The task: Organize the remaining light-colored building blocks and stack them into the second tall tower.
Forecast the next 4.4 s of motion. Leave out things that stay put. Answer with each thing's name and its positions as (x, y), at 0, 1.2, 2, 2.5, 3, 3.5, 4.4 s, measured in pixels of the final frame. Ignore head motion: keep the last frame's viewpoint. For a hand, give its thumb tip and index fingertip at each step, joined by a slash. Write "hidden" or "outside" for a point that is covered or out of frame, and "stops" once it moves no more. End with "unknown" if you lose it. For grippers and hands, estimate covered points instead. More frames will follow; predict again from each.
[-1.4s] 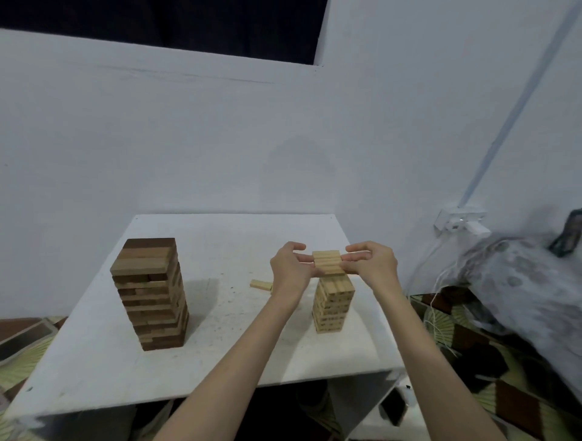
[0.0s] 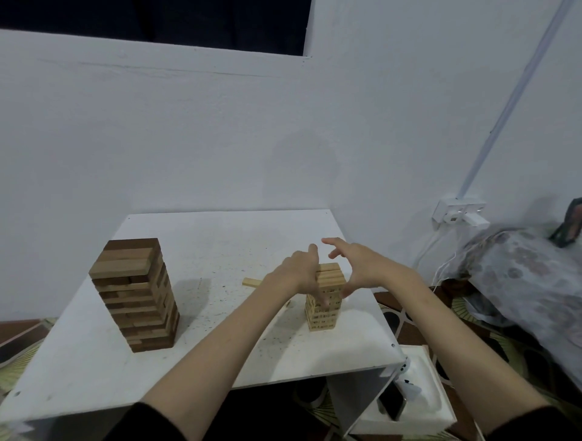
left hand: (330, 308)/(315, 253) (325, 302)/(311, 245) (313, 267)/(297, 243) (309, 269)/(320, 257) (312, 271)/(347, 268) (310, 270)/(341, 268) (326, 302)/(317, 251)
right hand: (339, 299)/(322, 240) (335, 299)/(315, 244) (341, 268)/(349, 229) (373, 260)/(342, 263) (366, 263)/(328, 259) (365, 258)/(339, 258) (338, 297)/(324, 242)

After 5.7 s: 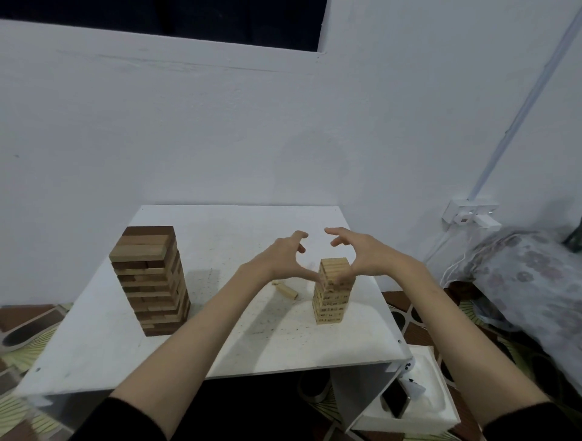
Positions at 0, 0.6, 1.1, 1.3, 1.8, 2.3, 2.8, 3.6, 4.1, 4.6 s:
light wooden block: (260, 275) (260, 275) (266, 276) (262, 270) (267, 274) (242, 289) (235, 294) (237, 294) (238, 294) (241, 287)
light wooden block: (276, 275) (276, 275) (276, 275) (276, 275) (274, 275) (249, 290) (243, 295) (244, 295) (245, 294) (249, 288)
light wooden block: (286, 290) (283, 287) (281, 285) (285, 279) (280, 276) (256, 291) (251, 296) (251, 294) (252, 293) (256, 287)
left hand: (324, 277)/(308, 233) (253, 284)/(254, 279) (255, 281)/(263, 273) (252, 273)/(258, 273) (267, 281)/(268, 271) (249, 302)/(237, 273) (242, 312)/(237, 270) (244, 307)/(239, 270) (246, 306)/(240, 268) (253, 300)/(243, 262)
right hand: (330, 280)/(324, 229) (267, 293)/(263, 285) (289, 296)/(288, 276) (285, 286)/(294, 270) (285, 281)/(291, 264) (267, 295)/(265, 274) (250, 315)/(252, 271) (248, 309)/(247, 269) (244, 309)/(245, 270) (246, 301)/(248, 262)

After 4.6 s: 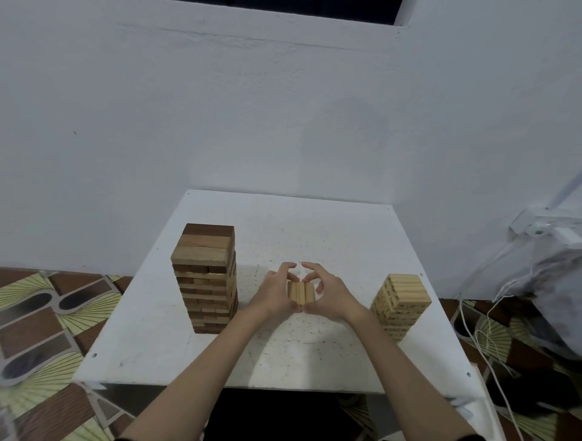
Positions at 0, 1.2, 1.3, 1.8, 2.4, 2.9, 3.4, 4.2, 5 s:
light wooden block: (294, 292) (376, 257) (388, 261) (404, 278) (401, 283) stops
light wooden block: (301, 293) (387, 258) (398, 262) (414, 278) (412, 283) stops
light wooden block: (309, 293) (399, 258) (411, 262) (427, 279) (424, 284) stops
left hand: (306, 308)/(296, 264) (392, 277)/(372, 218) (405, 281)/(383, 221) (433, 298)/(405, 238) (430, 304)/(402, 244) (417, 311)/(395, 243) (411, 310)/(393, 246) (416, 307)/(398, 245) (384, 251)/(376, 241)
right hand: (299, 308)/(301, 264) (386, 281)/(382, 218) (396, 283)/(393, 220) (419, 299)/(409, 244) (417, 303)/(405, 249) (421, 309)/(408, 247) (420, 309)/(406, 249) (412, 307)/(399, 248) (463, 254)/(437, 244)

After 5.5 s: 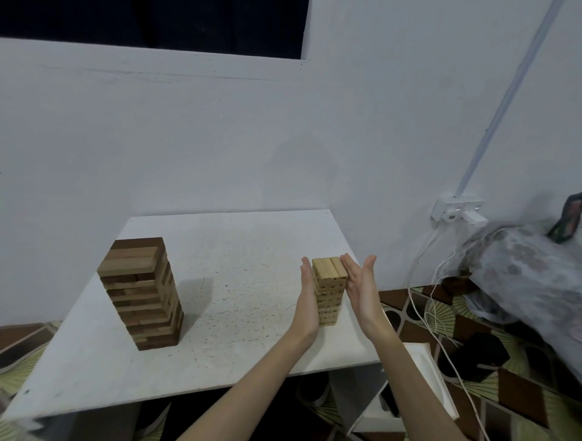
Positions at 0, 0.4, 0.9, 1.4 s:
left hand: (310, 266)/(318, 249) (314, 264)/(343, 265) (334, 275)/(298, 240) (338, 283)/(308, 240)
right hand: (370, 257)/(342, 253) (365, 257)/(339, 252) (339, 276)/(349, 237) (337, 284)/(340, 241)

